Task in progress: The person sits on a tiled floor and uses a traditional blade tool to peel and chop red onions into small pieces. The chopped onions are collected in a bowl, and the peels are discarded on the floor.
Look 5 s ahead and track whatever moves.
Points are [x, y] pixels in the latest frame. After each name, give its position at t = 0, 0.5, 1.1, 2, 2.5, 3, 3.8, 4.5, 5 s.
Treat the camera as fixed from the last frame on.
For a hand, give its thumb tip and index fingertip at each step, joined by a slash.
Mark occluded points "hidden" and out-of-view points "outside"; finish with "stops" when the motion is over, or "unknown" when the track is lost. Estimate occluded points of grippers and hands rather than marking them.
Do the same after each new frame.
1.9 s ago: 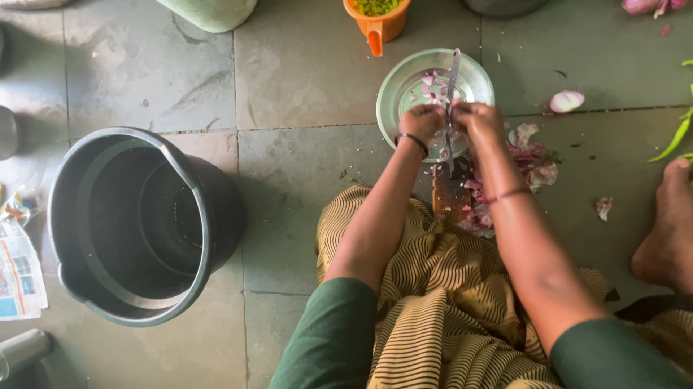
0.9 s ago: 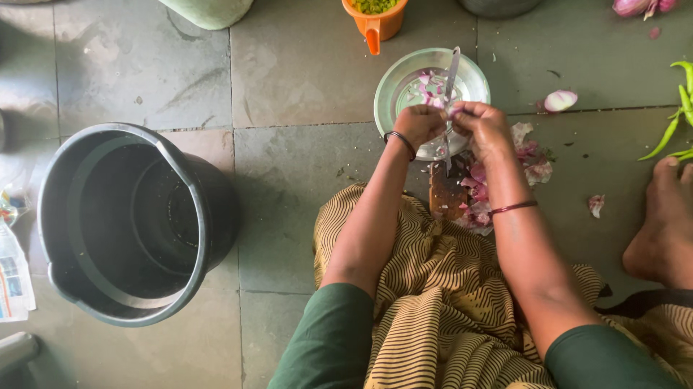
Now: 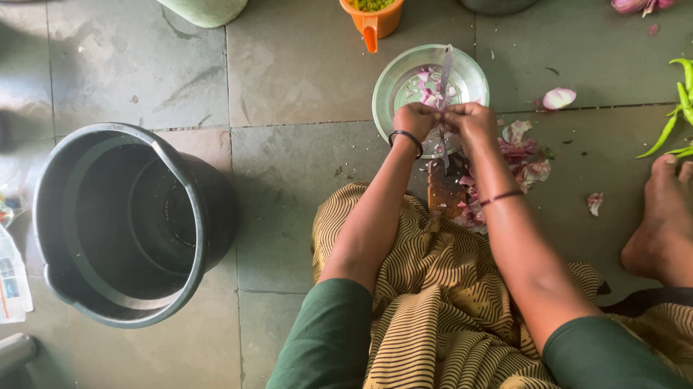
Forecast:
red onion half: [559, 98] [532, 98] [504, 99] [466, 106] [475, 114] [485, 105] [482, 107] [521, 100] [511, 98]
left hand: [437, 113]/[432, 112] [427, 102]/[424, 99] [443, 88]/[440, 88] [456, 109]/[458, 102] [456, 103]/[459, 105] [471, 115]/[467, 103] [463, 106]/[463, 109] [469, 112]/[471, 116] [450, 117]/[450, 113]
right hand: [447, 114]/[447, 110] [540, 100]/[546, 85] [508, 97]/[523, 82] [483, 109]/[486, 95] [485, 116]/[478, 95] [489, 108]/[489, 96] [495, 108]/[494, 89] [535, 100]/[520, 87] [528, 103]/[521, 79]

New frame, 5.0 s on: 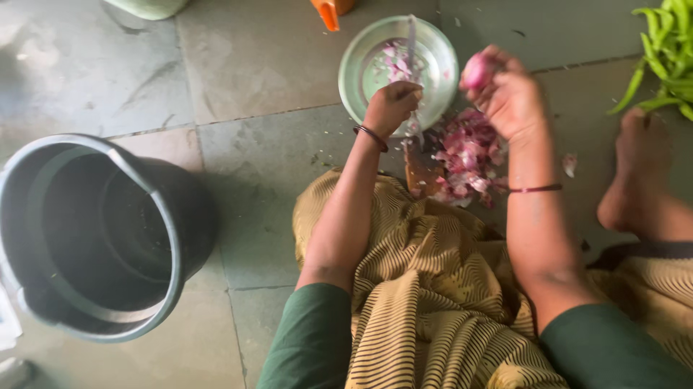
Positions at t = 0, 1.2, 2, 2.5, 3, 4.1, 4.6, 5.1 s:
red onion half: [479, 71] [412, 96] [399, 89] [399, 85] [403, 86] [407, 79] [399, 73] [404, 81]
left hand: [419, 95]/[420, 90] [411, 102]/[400, 93] [400, 89]/[393, 84] [399, 89]/[393, 81] [407, 102]/[396, 73] [395, 75]/[399, 74] [377, 67]/[386, 65] [390, 75]/[399, 61]
right hand: [497, 74]/[488, 49] [414, 106]/[415, 84] [402, 88]/[401, 84] [399, 92]/[403, 81] [408, 102]/[410, 81] [408, 90]/[413, 82] [447, 76]/[445, 61] [411, 90]/[415, 76]

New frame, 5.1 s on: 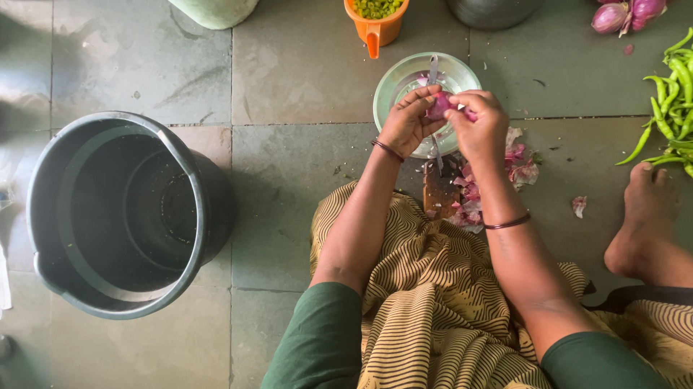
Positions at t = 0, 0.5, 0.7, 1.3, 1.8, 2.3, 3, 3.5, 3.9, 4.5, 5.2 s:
red onion half: [441, 105] [445, 105] [441, 102] [452, 109] [452, 121] [452, 120] [446, 108] [446, 109] [437, 101] [435, 96] [435, 105]
left hand: [428, 98]/[437, 88] [433, 99]/[441, 87] [437, 103]/[442, 90] [441, 115]/[449, 92] [444, 124]/[455, 107] [439, 119]/[452, 101] [428, 104]/[442, 90] [431, 105]/[443, 92] [422, 99]/[431, 87] [423, 99]/[428, 80] [427, 107]/[429, 88]
right hand: [447, 112]/[454, 99] [443, 116]/[458, 99] [446, 110]/[453, 104] [504, 93]/[506, 85] [454, 142]/[459, 121] [473, 116]/[481, 116] [475, 113]/[473, 109] [464, 120]/[465, 116] [492, 140]/[485, 134] [513, 136]/[515, 127] [539, 111]/[547, 96]

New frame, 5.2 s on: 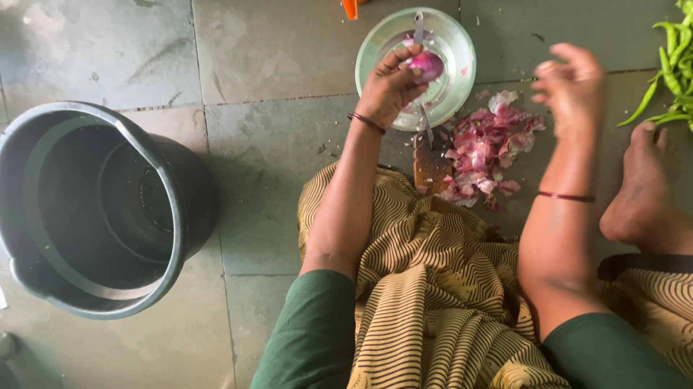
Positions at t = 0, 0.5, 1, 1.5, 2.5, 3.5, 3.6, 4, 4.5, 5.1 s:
red onion half: [424, 67] [430, 86] [428, 85] [432, 94] [429, 87] [424, 72] [426, 69] [423, 93] [424, 81] [425, 79]
left hand: [416, 70]/[418, 48] [415, 89]/[416, 82] [418, 88]/[416, 86] [419, 97]/[420, 97] [422, 90]/[422, 91] [415, 73]/[412, 64] [412, 76]/[411, 67] [427, 93]/[421, 84] [419, 89]/[420, 84] [420, 80]/[419, 77]
right hand: [541, 67]/[550, 48] [430, 92]/[432, 71] [429, 87]/[427, 73] [433, 99]/[432, 81] [434, 91]/[431, 78] [432, 65]/[430, 53] [437, 72]/[435, 57] [431, 95]/[428, 85] [432, 87]/[429, 74] [430, 75]/[427, 67]

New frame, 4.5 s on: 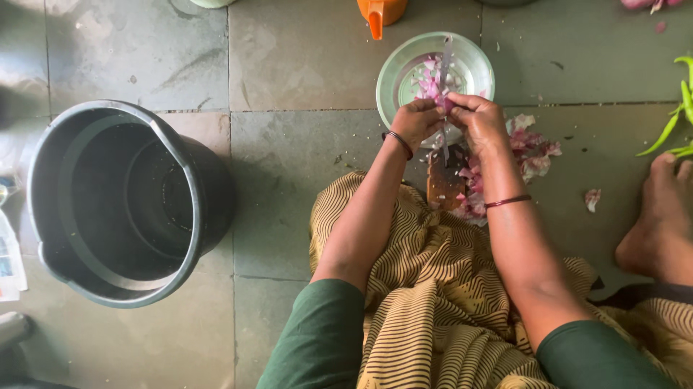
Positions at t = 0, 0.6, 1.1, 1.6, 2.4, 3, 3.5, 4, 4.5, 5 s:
whole red onion: [637, 2] [637, 2] [637, 2] [637, 2] [637, 2] [637, 2] [637, 2] [637, 2] [646, 7] [558, 102]
left hand: [438, 111]/[440, 106] [440, 102]/[439, 100] [441, 113]/[443, 112] [437, 112]/[436, 114] [428, 106]/[430, 105] [434, 96]/[433, 85] [446, 115]/[445, 113] [421, 83]/[420, 77] [399, 75]/[398, 72] [382, 104]/[372, 91]
right hand: [452, 110]/[449, 97] [451, 98]/[448, 90] [449, 121]/[447, 108] [446, 119]/[445, 111] [453, 116]/[449, 105] [458, 99]/[453, 90] [453, 116]/[452, 114] [530, 69]/[522, 63] [641, 31]/outside [549, 115]/[565, 96]

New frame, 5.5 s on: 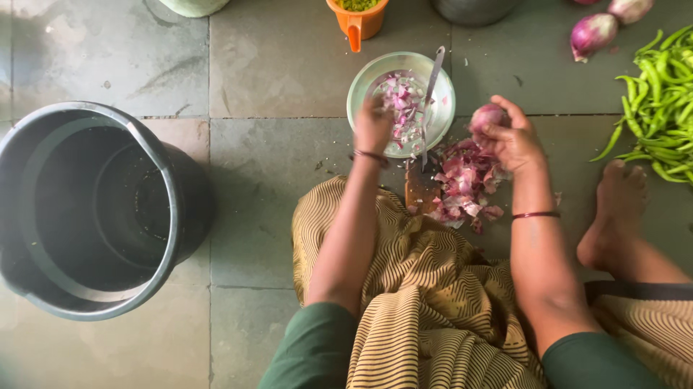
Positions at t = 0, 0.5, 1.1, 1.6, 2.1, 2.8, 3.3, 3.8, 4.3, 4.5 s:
whole red onion: [489, 121] [442, 117] [442, 100] [467, 87] [484, 116] [502, 115] [444, 112] [437, 112] [436, 108] [448, 110]
left hand: [393, 111]/[383, 96] [428, 123]/[428, 120] [424, 110]/[424, 106] [425, 116]/[420, 111] [410, 128]/[409, 128] [405, 131]/[408, 126] [430, 118]/[430, 112] [423, 119]/[418, 117] [424, 116]/[418, 114] [431, 113]/[428, 111]
right hand: [486, 128]/[494, 102] [434, 132]/[439, 103] [431, 120]/[437, 93] [463, 90]/[464, 82] [479, 122]/[483, 102] [507, 124]/[512, 104] [444, 113]/[441, 104] [428, 121]/[438, 97] [425, 118]/[433, 91] [433, 130]/[443, 99]

